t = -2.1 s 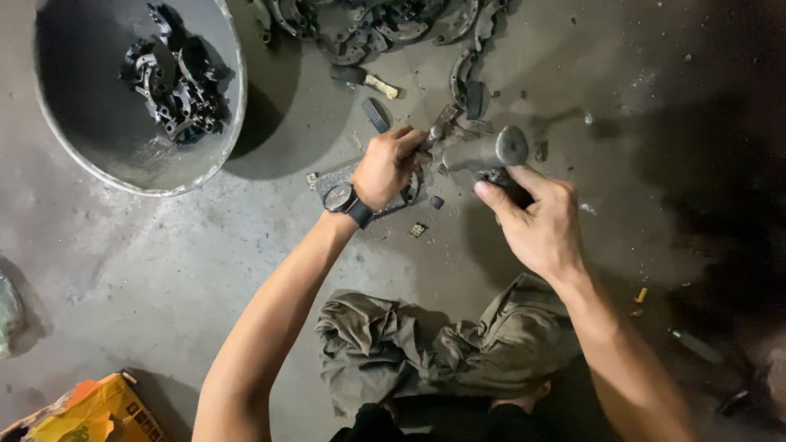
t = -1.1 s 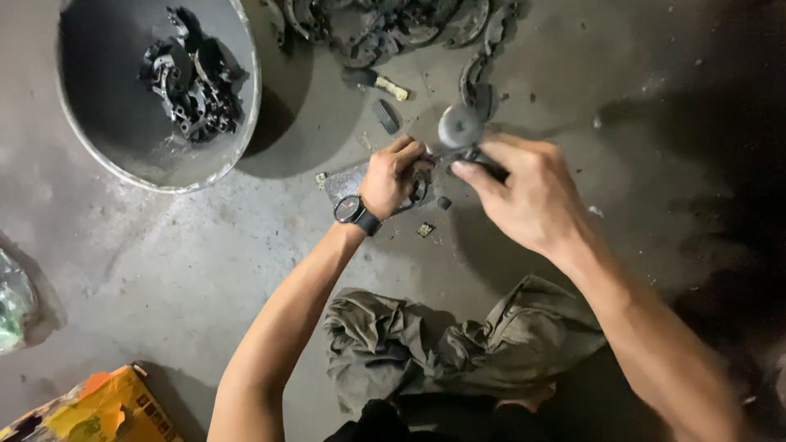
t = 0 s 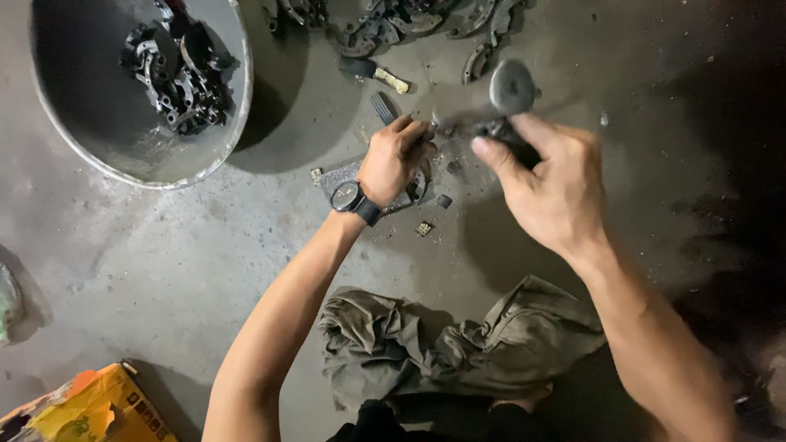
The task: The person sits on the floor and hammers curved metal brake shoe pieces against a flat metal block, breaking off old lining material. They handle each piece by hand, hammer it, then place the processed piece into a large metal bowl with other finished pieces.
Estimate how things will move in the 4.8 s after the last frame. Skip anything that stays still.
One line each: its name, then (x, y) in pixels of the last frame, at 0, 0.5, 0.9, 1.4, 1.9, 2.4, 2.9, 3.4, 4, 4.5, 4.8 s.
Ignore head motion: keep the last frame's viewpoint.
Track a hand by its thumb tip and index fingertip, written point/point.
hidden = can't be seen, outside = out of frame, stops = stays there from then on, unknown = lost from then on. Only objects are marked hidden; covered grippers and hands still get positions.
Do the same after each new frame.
metal hammer: (501, 128) (481, 114) (483, 125) (569, 159) (564, 166) (570, 154) (568, 176) (541, 194) (517, 204) (526, 194) (517, 191)
steel chisel: (426, 135) (431, 140) (421, 135) (370, 154) (365, 155) (438, 160) (437, 163) (439, 162) (438, 166) (445, 163) (446, 166)
curved brake shoe: (420, 182) (423, 191) (423, 195) (423, 195) (404, 183) (424, 194) hidden hidden hidden hidden hidden
left hand: (428, 147)/(428, 133) (433, 153)/(434, 138) (418, 150)/(421, 135) (370, 168)/(366, 158) (374, 167)/(374, 158) (439, 178)/(433, 167) (439, 181)/(439, 165) (438, 179)/(441, 163) (439, 181)/(445, 169) (435, 177)/(459, 162) (434, 177)/(452, 165)
right hand: (479, 144)/(484, 135) (479, 125)/(478, 108) (473, 150)/(476, 122) (522, 177)/(539, 163) (415, 188)/(417, 187) (548, 179)/(582, 146) (547, 185)/(560, 178) (521, 208)/(523, 200) (493, 221)/(492, 194) (520, 195)/(518, 178) (507, 196)/(509, 175)

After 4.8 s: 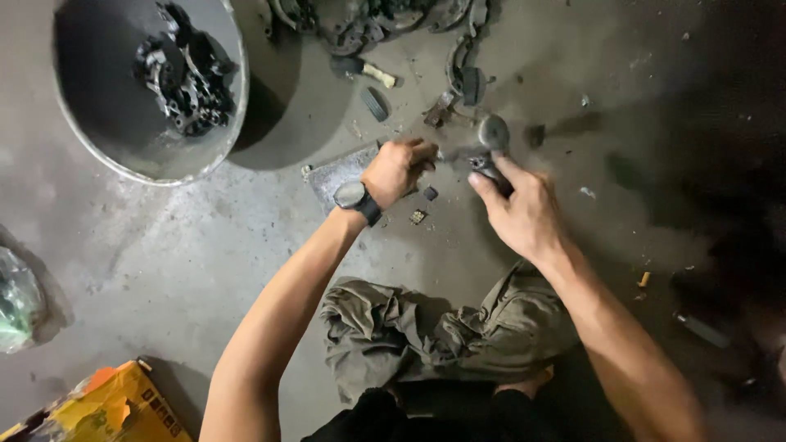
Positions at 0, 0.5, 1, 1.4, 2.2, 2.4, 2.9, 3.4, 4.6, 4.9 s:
metal hammer: (485, 162) (507, 180) (510, 190) (506, 178) (522, 153) (516, 157) (518, 166) (517, 173) (516, 171) (512, 167)
steel chisel: (432, 156) (426, 158) (436, 159) (420, 161) (417, 261) stops
curved brake shoe: hidden hidden hidden hidden (440, 189) (434, 197) (395, 236) (223, 236) hidden hidden
left hand: (420, 166)/(436, 152) (423, 172)/(425, 159) (422, 170)/(433, 157) (424, 178)/(421, 167) (424, 222)/(427, 206) (424, 236)/(426, 217) (396, 250)/(397, 236) (202, 224)/(222, 216) (244, 191)/(227, 165) (274, 172)/(260, 142)
right hand: (484, 174)/(486, 155) (497, 201)/(504, 168) (494, 207)/(497, 177) (491, 193)/(496, 165) (525, 168)/(536, 139) (522, 169)/(534, 143) (524, 175)/(539, 150) (526, 181)/(540, 156) (523, 179)/(537, 155) (516, 177)/(535, 153)

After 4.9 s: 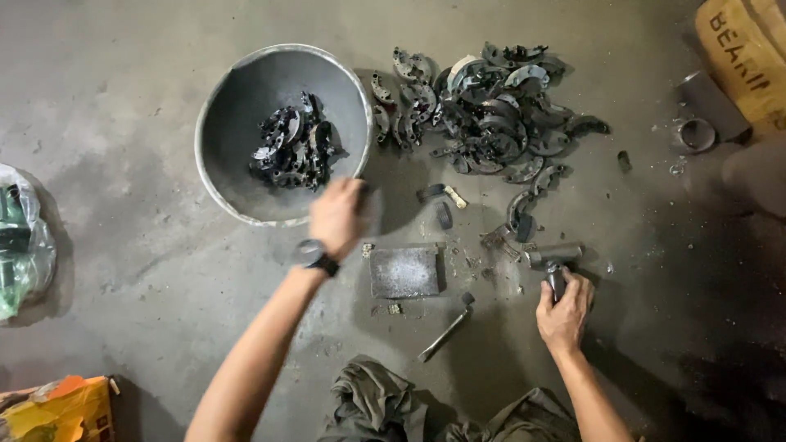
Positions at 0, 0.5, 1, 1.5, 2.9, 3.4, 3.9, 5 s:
metal hammer: (554, 271) (554, 267) (554, 262) (575, 284) (495, 278) (481, 268) (495, 260) (495, 242)
curved brake shoe: (400, 130) (401, 130) (415, 203) (385, 292) (451, 257) (442, 261) (446, 256) (446, 255)
left hand: (358, 211)/(360, 185) (408, 149)/(392, 153) (404, 221)/(398, 211) (390, 303)/(379, 250) (447, 274)/(443, 257) (446, 276)/(440, 266) (445, 275)/(438, 266) (447, 273)/(443, 262)
right hand: (544, 283)/(563, 269) (547, 279)/(564, 266) (546, 273)/(565, 259) (559, 300)/(568, 279) (490, 296)/(498, 295) (474, 278)/(488, 273) (490, 279)/(501, 283) (488, 258)/(492, 255)

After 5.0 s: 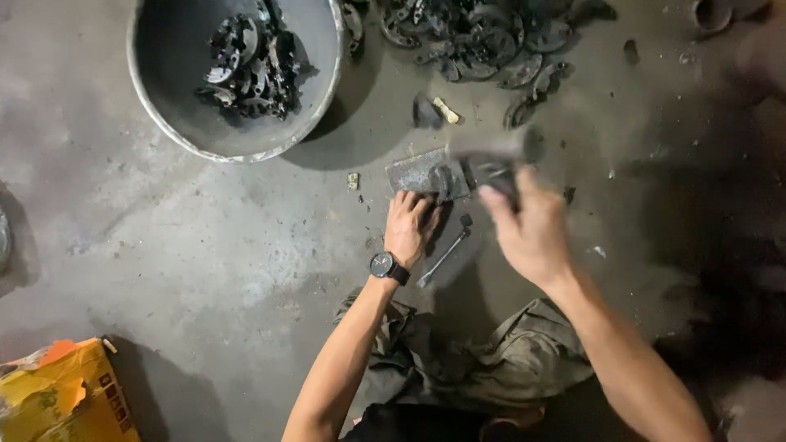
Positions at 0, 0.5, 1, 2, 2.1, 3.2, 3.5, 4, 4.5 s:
metal hammer: (496, 172) (478, 187) (475, 184) (575, 222) (564, 224) (528, 228) (517, 210) (503, 193) (542, 191)
flat metal block: (427, 177) (427, 177) (427, 177) (441, 177) (440, 178) (444, 202) stops
curved brake shoe: (438, 190) (434, 186) (434, 184) (431, 184) (430, 183) (442, 203) (448, 209) stops
left hand: (437, 210)/(432, 198) (434, 206)/(429, 194) (433, 204)/(427, 190) (429, 216)/(413, 153) (427, 215)/(415, 155) (428, 218)/(420, 191) (432, 218)/(430, 200) (435, 222)/(427, 212) (436, 220)/(425, 215)
right hand: (490, 191)/(492, 187) (468, 210)/(484, 203) (474, 200)/(481, 191) (564, 236)/(572, 244) (552, 239)/(555, 250) (522, 243)/(532, 246) (511, 236)/(513, 228) (495, 213)/(506, 211) (509, 217)/(515, 199)

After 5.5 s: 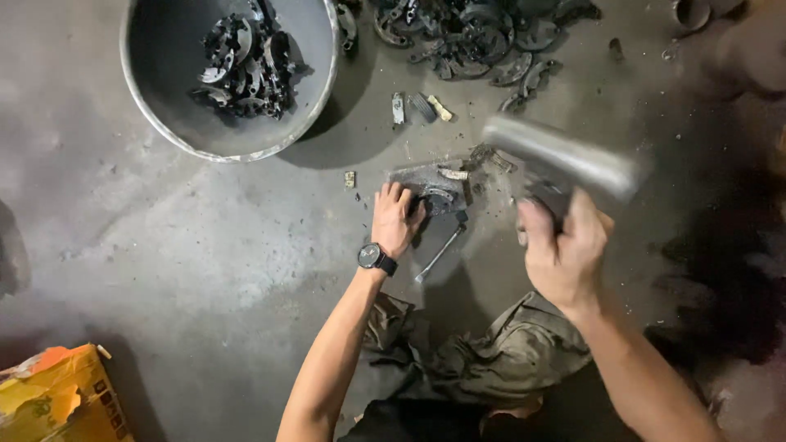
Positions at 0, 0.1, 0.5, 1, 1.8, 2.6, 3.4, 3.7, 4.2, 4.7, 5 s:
metal hammer: (550, 187) (573, 215) (538, 198) (566, 201) (567, 197) (568, 199) (571, 207) (577, 206) (514, 205) (497, 194) (488, 187)
curved brake shoe: (435, 196) (434, 197) (416, 203) (230, 103) stops
curved brake shoe: hidden hidden hidden hidden (428, 86) (453, 219) (272, 40) stops
curved brake shoe: (348, 27) (348, 27) (348, 27) (348, 27) (348, 27) (348, 27) (348, 27) (359, 32) (409, 144) (424, 194) (428, 192)
left hand: (422, 207)/(410, 199) (421, 210)/(417, 195) (407, 216)/(396, 208) (296, 163)/(261, 132) (417, 95)/(411, 86) (438, 239)/(462, 238) (368, 98)/(351, 47) (374, 61)/(356, 40) (385, 126)/(392, 144) (404, 198)/(399, 173) (415, 195)/(408, 180)
right hand: (531, 199)/(535, 199) (539, 216)/(538, 215) (530, 211)/(536, 220) (554, 208)/(565, 219) (554, 203)/(563, 215) (554, 207)/(563, 220) (556, 214)/(568, 223) (560, 213)/(571, 222) (505, 223)/(507, 237) (488, 216)/(493, 216) (482, 207)/(495, 204)

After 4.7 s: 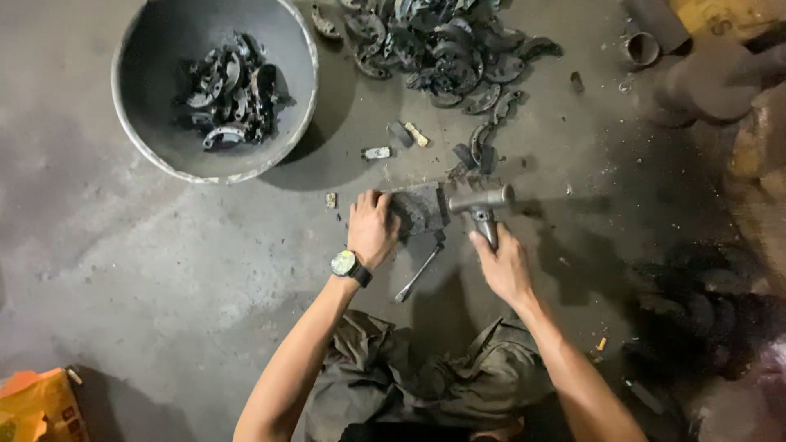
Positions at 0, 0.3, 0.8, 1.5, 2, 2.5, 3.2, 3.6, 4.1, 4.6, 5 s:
metal hammer: (483, 215) (471, 206) (466, 182) (449, 209) (445, 211) (450, 204) (571, 202) (561, 201) (558, 204) (560, 200) (544, 185)
curved brake shoe: (411, 214) (416, 212) (415, 208) (415, 210) (413, 212) (412, 213) (305, 171) hidden hidden hidden hidden
curved brake shoe: hidden hidden hidden hidden hidden hidden hidden hidden (426, 88) (332, 129) (290, 118)
left hand: (394, 219)/(389, 195) (405, 217)/(398, 203) (409, 216)/(398, 210) (403, 217)/(395, 206) (402, 214)/(392, 206) (399, 218)/(389, 212) (303, 185)/(290, 176) (401, 148)/(393, 124) (427, 93)/(419, 95) (330, 141)/(319, 126) (398, 142)/(407, 110)
right hand: (475, 236)/(480, 236) (465, 224)/(478, 222) (452, 197)/(469, 193) (456, 207)/(455, 208) (448, 208)/(455, 204) (449, 222)/(456, 228) (560, 213)/(561, 225) (547, 211)/(559, 222) (546, 212)/(558, 224) (545, 211)/(558, 222) (532, 197)/(544, 208)

